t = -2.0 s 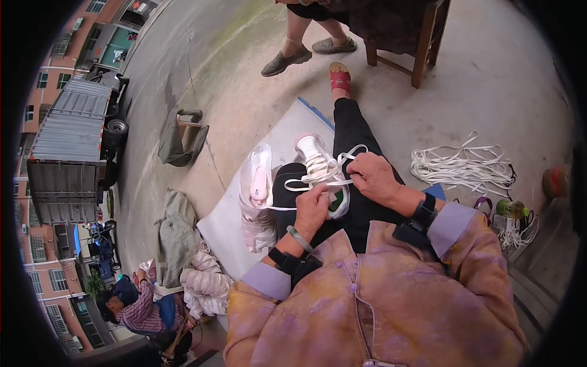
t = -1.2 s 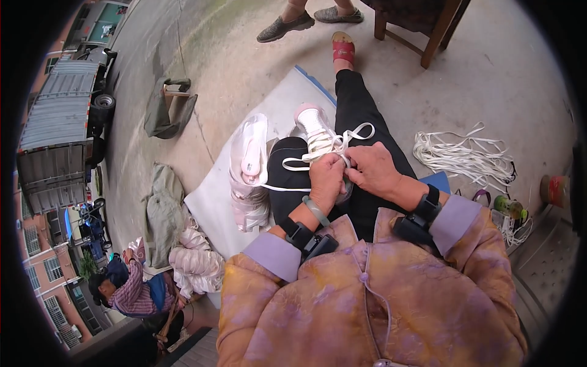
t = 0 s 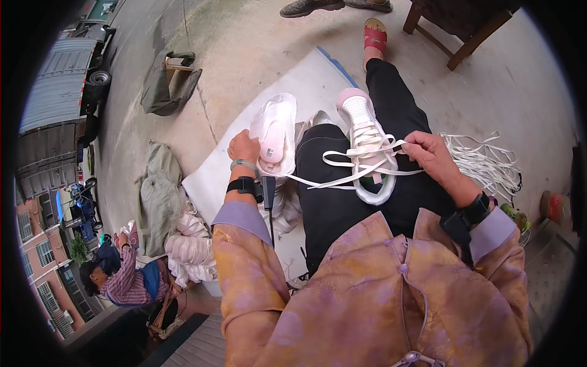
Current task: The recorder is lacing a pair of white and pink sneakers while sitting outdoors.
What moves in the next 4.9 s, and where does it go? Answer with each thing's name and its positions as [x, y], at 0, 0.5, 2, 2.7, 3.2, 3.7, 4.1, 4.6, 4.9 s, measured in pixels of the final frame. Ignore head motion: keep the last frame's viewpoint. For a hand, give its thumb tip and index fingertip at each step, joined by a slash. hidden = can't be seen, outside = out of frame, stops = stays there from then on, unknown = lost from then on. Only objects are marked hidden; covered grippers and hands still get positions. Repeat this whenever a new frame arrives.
white and pink sneaker upper: [274, 134] [246, 161] [310, 189] [374, 173] [377, 159] [375, 158] [360, 174] [355, 159] [365, 160]
stack of white and pink sneaker uppers: [278, 183] [278, 183] [277, 162] [269, 161] [247, 180] [262, 177] stops
white shoelace: [369, 153] [370, 154] hidden [333, 171] [333, 171] [333, 171] [333, 171] hidden hidden
left hand: [256, 139]/[249, 135] [211, 191]/[215, 200] [258, 193]/[257, 171] [293, 192]/[297, 179] [280, 209]/[274, 219] [329, 210]/[315, 197] [339, 199]/[336, 197] [336, 186]/[329, 178] [347, 187]/[339, 179]
right hand: [404, 147]/[403, 149] [408, 156]/[408, 140] [318, 207]/[320, 209] [404, 195]/[387, 186] [410, 154]/[387, 144] [413, 159]/[390, 140] [388, 203]/[361, 184] [384, 149]/[378, 150] [394, 158]/[387, 156]

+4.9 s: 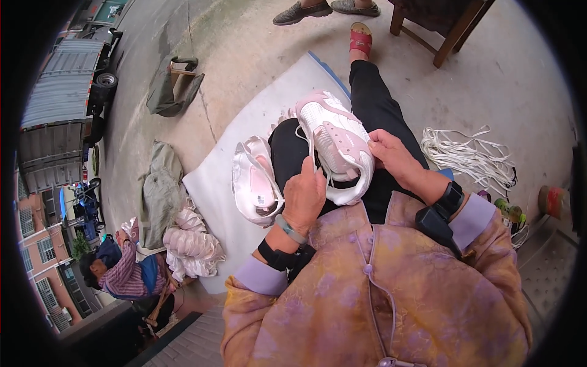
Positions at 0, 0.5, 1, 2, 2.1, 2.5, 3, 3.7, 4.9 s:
white and pink sneaker upper: [337, 147] [330, 137] [337, 135] [340, 128] [341, 125] [332, 133] [327, 134] [337, 136] [337, 136]
white shoelace: hidden hidden hidden hidden hidden [428, 150] [426, 156] [410, 163] [353, 132]
left hand: [321, 172]/[314, 165] [321, 159]/[314, 160] [334, 159]/[326, 151] [337, 165]/[331, 137] [355, 182]/[351, 149] [366, 191]/[364, 168] [360, 186]/[361, 169] [400, 185]/[417, 138] [330, 149]/[328, 149]
right hand: [366, 145]/[361, 145] [342, 148]/[353, 123] [356, 152]/[362, 142] [435, 148]/[434, 149] [435, 151]/[435, 151] [424, 153]/[426, 155] [422, 156]/[424, 160] [414, 179]/[412, 179] [379, 117]/[383, 119]

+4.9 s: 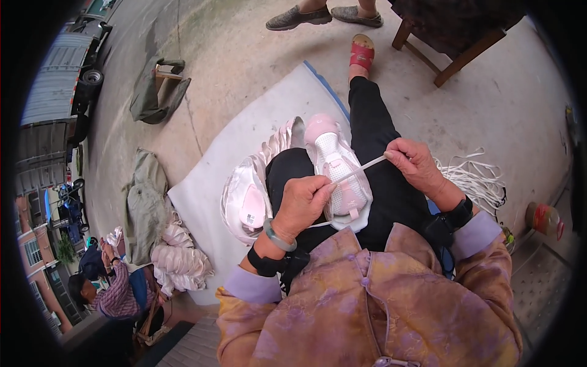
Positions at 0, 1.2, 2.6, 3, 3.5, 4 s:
white shoelace: [358, 170] [336, 162] stops
left hand: [332, 187]/[330, 187] [333, 168]/[323, 165] [331, 168]/[321, 165] [329, 172]/[321, 165] [330, 175]/[325, 164] [332, 169]/[328, 166]
right hand: [386, 155]/[390, 156] [353, 162]/[350, 157] [347, 159]/[347, 157] [348, 160]/[350, 154] [341, 161]/[343, 158] [341, 162]/[341, 159]

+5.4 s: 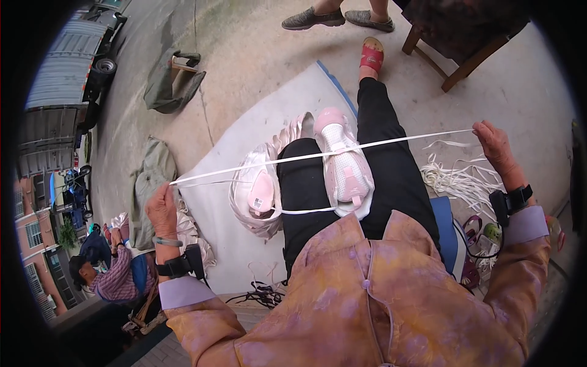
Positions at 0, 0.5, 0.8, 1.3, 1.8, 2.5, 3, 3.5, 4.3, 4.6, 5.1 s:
left hand: [169, 187]/[168, 184] [83, 205]/[83, 199] [43, 214]/[44, 207] [244, 191]/[243, 198] [342, 178]/[338, 176] [328, 165]/[326, 165] [322, 168]/[325, 172] [326, 174]/[328, 179] [340, 175]/[341, 168] [345, 175]/[354, 158] [343, 175]/[350, 151]

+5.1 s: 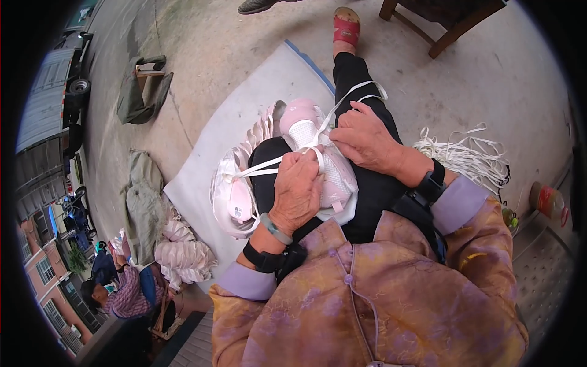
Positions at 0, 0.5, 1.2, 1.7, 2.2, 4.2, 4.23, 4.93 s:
white and pink sneaker upper: [321, 158] [321, 157] [319, 160] [321, 162] [323, 165] [315, 125] [316, 124] [317, 135]
white shoelace: [314, 145] [314, 144] [310, 153] [314, 149] [316, 151] [364, 109] [364, 107] [329, 126]
left hand: [320, 178]/[323, 151] [320, 177]/[324, 150] [295, 167]/[298, 171] [291, 145]/[292, 148] [300, 153]/[302, 160] [316, 153]/[312, 150] [316, 152]/[312, 150] [312, 145]/[310, 142]
right hand: [341, 145]/[336, 140] [342, 144]/[336, 142] [329, 147]/[331, 136] [329, 154]/[333, 136] [334, 155]/[346, 144] [321, 155]/[320, 154] [321, 154]/[320, 152] [313, 148]/[316, 146]

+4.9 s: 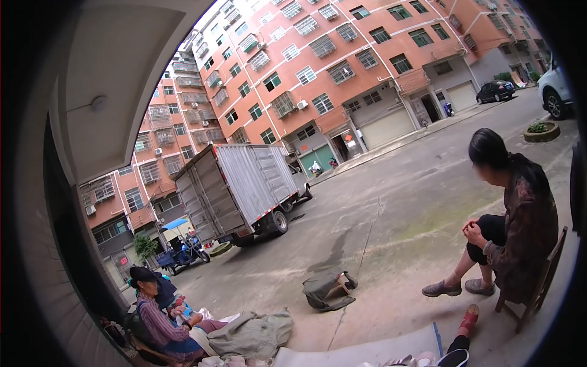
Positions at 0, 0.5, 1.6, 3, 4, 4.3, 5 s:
left hand: outside outside outside outside [406, 363]/[410, 363] outside outside/[421, 364]

